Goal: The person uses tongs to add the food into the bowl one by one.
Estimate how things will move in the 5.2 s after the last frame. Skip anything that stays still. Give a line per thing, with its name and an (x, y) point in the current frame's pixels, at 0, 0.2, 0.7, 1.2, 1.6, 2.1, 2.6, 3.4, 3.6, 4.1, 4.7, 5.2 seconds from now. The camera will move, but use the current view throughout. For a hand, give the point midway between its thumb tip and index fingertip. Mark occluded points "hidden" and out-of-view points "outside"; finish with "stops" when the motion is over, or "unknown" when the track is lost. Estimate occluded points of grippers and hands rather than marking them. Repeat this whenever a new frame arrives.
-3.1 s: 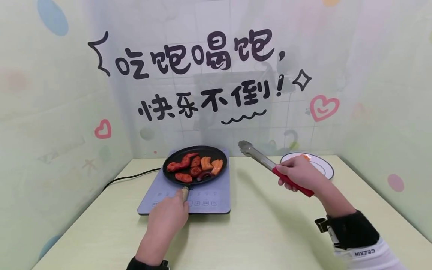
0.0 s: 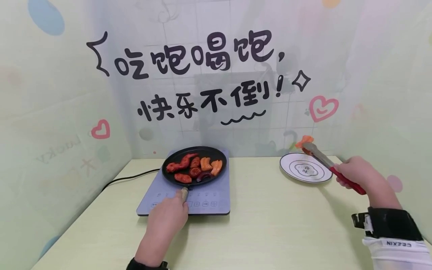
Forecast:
metal tongs with red handle: hidden (325, 161) (277, 150) (253, 148) (247, 146) (243, 145) (245, 144) (247, 144) (247, 143) (247, 144) (239, 147) (237, 149)
orange pork belly slice: hidden (292, 130) (238, 119) (214, 146) (211, 150) (209, 151) (209, 151) (209, 152) (210, 153) (210, 154) (205, 153) (206, 153)

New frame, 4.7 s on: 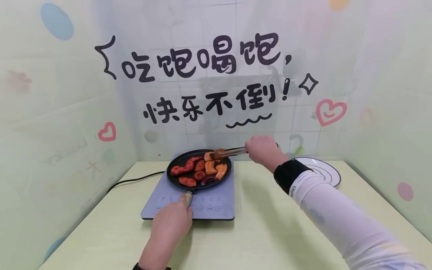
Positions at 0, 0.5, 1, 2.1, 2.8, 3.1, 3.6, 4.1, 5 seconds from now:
metal tongs with red handle: (244, 150) (243, 153) (246, 152) (305, 166) (340, 187) (336, 193) (336, 205) (334, 206) hidden
right hand: (247, 154) (244, 157) (249, 157) (304, 173) (337, 186) (332, 192) (329, 204) (326, 212) unknown

